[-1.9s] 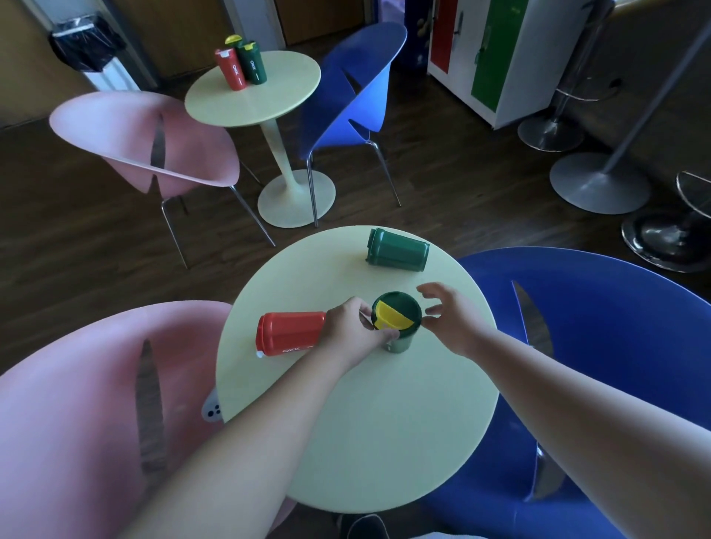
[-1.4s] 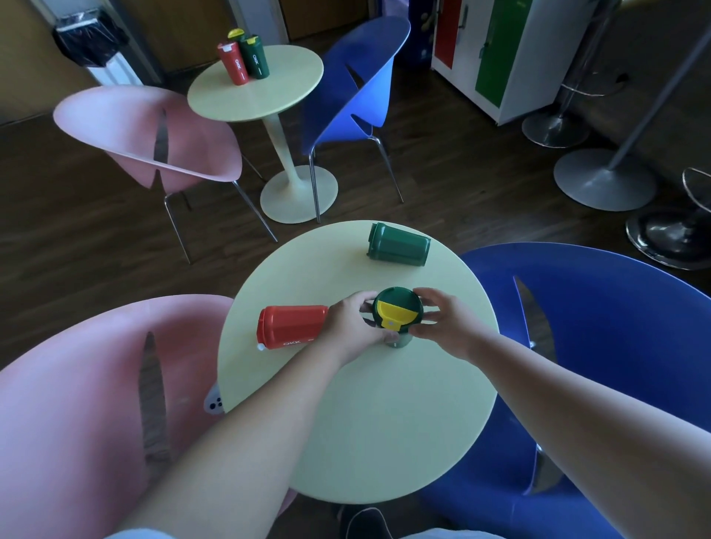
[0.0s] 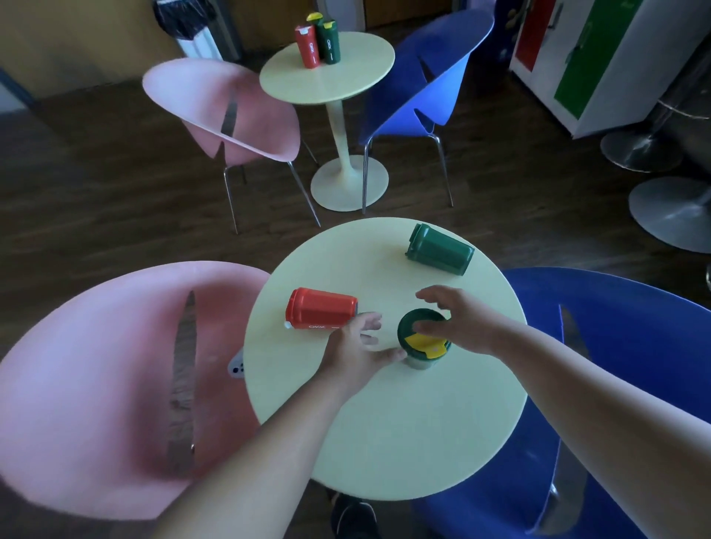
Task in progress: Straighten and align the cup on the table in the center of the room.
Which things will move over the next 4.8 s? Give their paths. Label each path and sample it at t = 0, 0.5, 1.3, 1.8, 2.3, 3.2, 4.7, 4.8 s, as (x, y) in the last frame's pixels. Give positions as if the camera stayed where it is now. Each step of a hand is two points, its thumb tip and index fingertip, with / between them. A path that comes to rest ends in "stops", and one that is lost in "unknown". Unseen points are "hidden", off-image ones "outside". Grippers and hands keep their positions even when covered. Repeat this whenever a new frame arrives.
red cup with white lid flap: (321, 309) (312, 307) (314, 300) (325, 306) (337, 319) (344, 323) (353, 318) (353, 318)
left hand: (401, 352)/(377, 316) (290, 315)/(281, 302) (297, 301)/(300, 289) (308, 312)/(314, 298) (315, 329)/(312, 309) (341, 345)/(324, 309) (416, 243)/(407, 235) (415, 244)/(410, 238)
right hand: (411, 324)/(413, 292) (325, 308)/(324, 282) (319, 311)/(323, 287) (315, 310)/(325, 280) (337, 333)/(338, 289) (354, 340)/(344, 293) (430, 251)/(440, 220) (427, 254)/(437, 224)

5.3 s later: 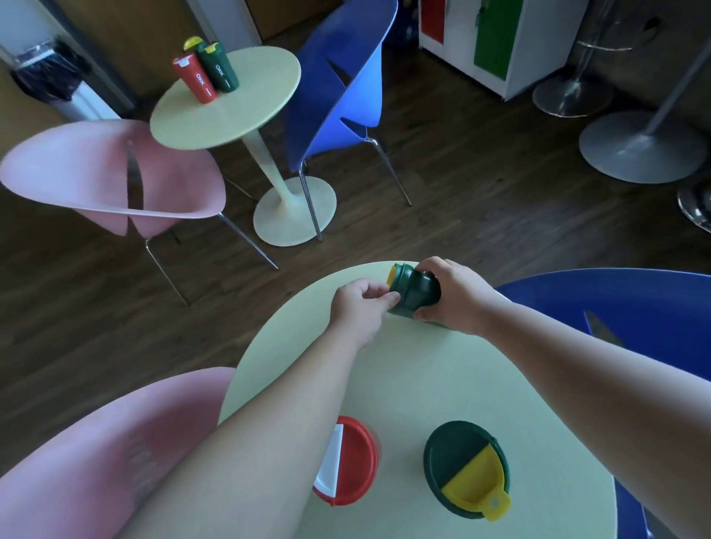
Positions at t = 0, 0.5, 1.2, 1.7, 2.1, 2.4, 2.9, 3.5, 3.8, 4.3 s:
red cup with white lid flap: (348, 460) (348, 460) (348, 460) (348, 460) (348, 460) (348, 460) (354, 461) (326, 424) (320, 415) (321, 416)
green cup with yellow lid flap: (416, 290) (429, 309) (484, 335) (410, 359) (406, 363) (401, 371) (394, 381) (370, 395) (357, 393) (357, 391)
left hand: (396, 295)/(388, 295) (434, 328)/(412, 292) (468, 362)/(469, 311) (395, 386)/(396, 336) (389, 380)/(382, 326) (371, 412)/(351, 350) (358, 515)/(343, 412) (323, 463)/(314, 380) (319, 446)/(307, 366) (324, 445)/(308, 365)
right hand: (416, 319)/(419, 273) (428, 341)/(441, 288) (495, 360)/(498, 304) (435, 361)/(417, 327) (422, 367)/(414, 323) (411, 373)/(399, 303) (406, 405)/(370, 332) (385, 416)/(348, 350) (373, 410)/(335, 348) (374, 413)/(337, 347)

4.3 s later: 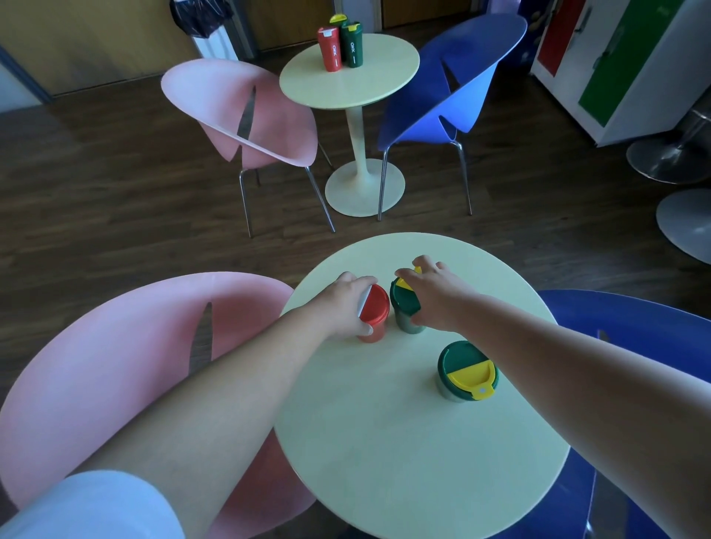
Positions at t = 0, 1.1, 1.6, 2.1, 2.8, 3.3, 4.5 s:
green cup with yellow lid flap: (467, 372) (465, 371) (428, 359) (406, 358) (405, 346) stops
left hand: (371, 330)/(374, 277) (466, 409)/(465, 354) (418, 390)/(409, 341) (387, 375)/(381, 351) (392, 357)/(380, 333) (388, 350)/(377, 326) (366, 330)/(360, 278)
right hand: (413, 320)/(400, 270) (462, 409)/(481, 345) (424, 394)/(440, 335) (410, 375)/(423, 337) (411, 358)/(421, 324) (406, 353)/(418, 318) (421, 310)/(420, 265)

